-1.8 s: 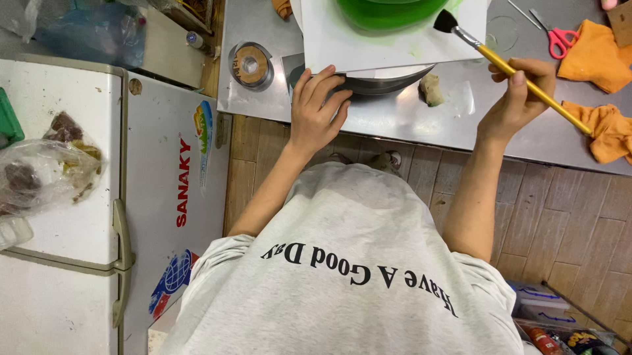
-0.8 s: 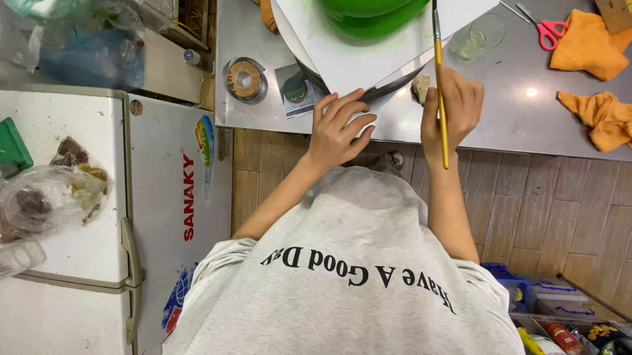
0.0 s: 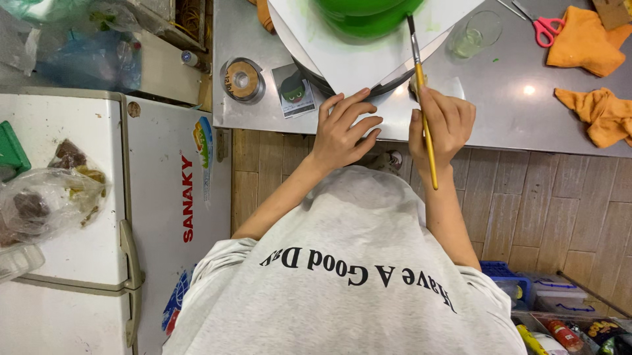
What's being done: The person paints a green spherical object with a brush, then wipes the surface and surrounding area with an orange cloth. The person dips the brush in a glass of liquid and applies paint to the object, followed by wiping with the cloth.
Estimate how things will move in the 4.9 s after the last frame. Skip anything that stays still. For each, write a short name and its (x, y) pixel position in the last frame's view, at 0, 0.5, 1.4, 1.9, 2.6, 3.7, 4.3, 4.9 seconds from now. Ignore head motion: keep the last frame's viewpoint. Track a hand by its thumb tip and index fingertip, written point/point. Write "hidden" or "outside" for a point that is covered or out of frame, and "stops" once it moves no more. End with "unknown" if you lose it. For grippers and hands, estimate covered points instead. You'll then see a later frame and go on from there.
yellow-handled paintbrush: (423, 99) (427, 88) (547, 67) (504, 31) (512, 28) (537, 66) (544, 73) (536, 71)
left hand: (377, 128)/(378, 123) (380, 129)/(381, 124) (344, 106)/(343, 93) (334, 98)/(336, 89) (337, 99)/(341, 93) stops
right hand: (415, 105)/(423, 87) (419, 94)/(428, 78) (568, 72)/(554, 67) (499, 25)/(500, 28) (514, 23)/(515, 29) (529, 64)/(527, 57) (538, 70)/(535, 64) (548, 62)/(530, 66)

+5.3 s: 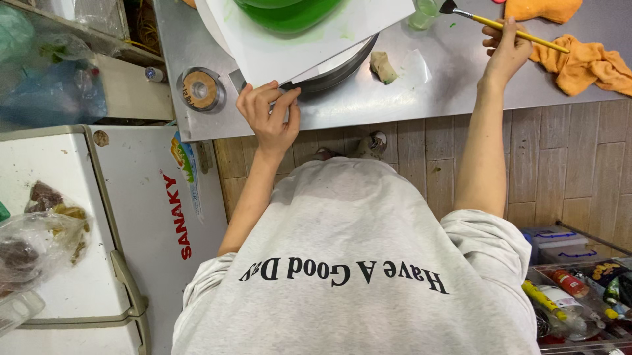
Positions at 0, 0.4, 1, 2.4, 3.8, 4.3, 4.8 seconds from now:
yellow-handled paintbrush: (506, 29) (495, 34) (456, 45) (397, 70) (413, 68) (418, 59) (406, 56)
left hand: (293, 98)/(298, 93) (297, 97)/(302, 93) (326, 102)/(328, 98) (338, 115)/(345, 112) (320, 110)/(324, 102) stops
right hand: (514, 19)/(497, 25) (491, 31)/(487, 24) (458, 37)/(455, 24) (399, 74)/(399, 54) (424, 67)/(411, 50) (432, 53)/(413, 34) (417, 52)/(400, 31)

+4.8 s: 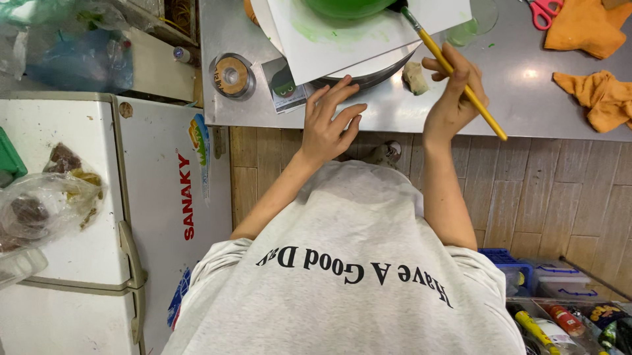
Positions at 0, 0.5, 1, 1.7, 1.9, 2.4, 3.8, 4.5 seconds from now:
yellow-handled paintbrush: (451, 71) (414, 78) (422, 78) (412, 77) (436, 88) (426, 84) (400, 84) (473, 94)
left hand: (356, 115)/(362, 108) (347, 114)/(350, 108) (354, 115)/(358, 109) (342, 113)/(345, 106) stops
right hand: (464, 69)/(447, 46) (412, 75)/(410, 51) (417, 78)/(416, 53) (404, 76)/(405, 51) (436, 96)/(431, 63) (423, 88)/(422, 61) (384, 85)/(393, 62) (475, 103)/(474, 80)

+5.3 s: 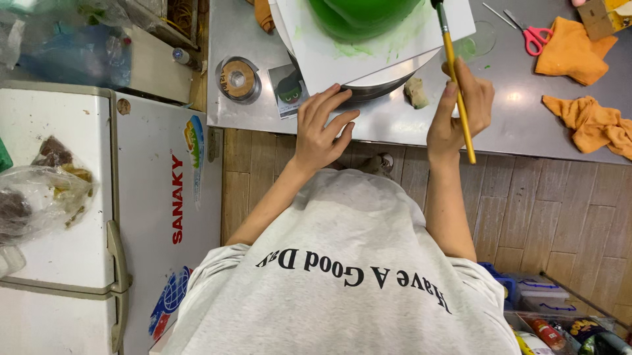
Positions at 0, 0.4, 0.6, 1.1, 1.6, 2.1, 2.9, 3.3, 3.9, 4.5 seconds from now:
yellow-handled paintbrush: (455, 81) (486, 70) (484, 48) (475, 52) (535, 64) (501, 44) (509, 49) (542, 10) stops
green round cake on white board and turntable: (365, 26) (368, 14) (366, 11) (368, 6) (368, 18) (377, 24) outside stops
crumpled orange cloth: (591, 123) (591, 123) (591, 123) (591, 123) (591, 123) (591, 123) (591, 123) (606, 125) (625, 87) outside
left hand: (351, 122)/(355, 115) (352, 121)/(355, 115) (353, 125)/(358, 118) (352, 126)/(357, 119) (364, 126)/(365, 97) (339, 121)/(335, 94) (381, 136)/(380, 121) (458, 103)/(461, 67) (580, 102)/(571, 64) (604, 142)/(584, 113)
right hand: (449, 82)/(456, 61) (478, 74)/(491, 51) (472, 44)/(482, 19) (468, 51)/(475, 30) (538, 61)/(530, 54) (493, 42)/(489, 47) (498, 53)/(510, 43) (550, 134)/(608, 105) outside/(630, 120) outside

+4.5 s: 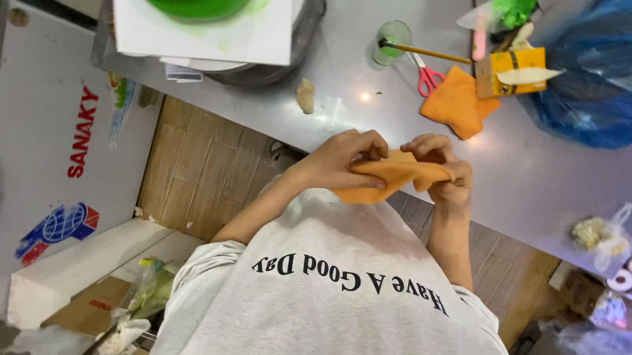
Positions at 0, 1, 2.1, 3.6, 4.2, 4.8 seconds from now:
green round cake on white board and turntable: (200, 14) outside (227, 2) outside outside outside
crumpled orange cloth: (393, 175) (188, 72) (268, 122) (245, 98) (207, 97) (245, 88)
left hand: (380, 188)/(378, 156) (155, 52)/(135, 20) (129, 20)/outside (168, 63)/(156, 33) (183, 93)/(135, 39) (132, 23)/outside
right hand: (448, 190)/(427, 172) (202, 79)/(198, 53) (272, 73)/(276, 43) (250, 74)/(248, 42) (213, 61)/(206, 35) (249, 53)/(240, 29)

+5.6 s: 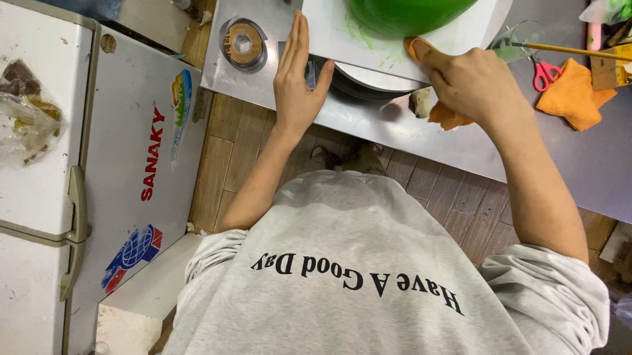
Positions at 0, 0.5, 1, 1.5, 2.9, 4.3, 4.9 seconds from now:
green round cake on white board and turntable: (407, 22) (408, 25) (408, 24) (410, 17) (402, 36) stops
crumpled orange cloth: (442, 99) (397, 84) (466, 122) (429, 126) (416, 146) (399, 144) (390, 129)
left hand: (332, 60)/(303, 18) (352, 110)/(337, 73) (339, 99)/(338, 63) (368, 124)/(374, 87) (392, 169)/(400, 143) (382, 183)/(371, 163) (389, 143)/(383, 137)
right hand: (433, 63)/(412, 40) (394, 76)/(387, 76) (466, 79)/(454, 57) (429, 98)/(418, 77) (457, 128)/(430, 121) (429, 149)/(434, 139) (405, 145)/(414, 128)

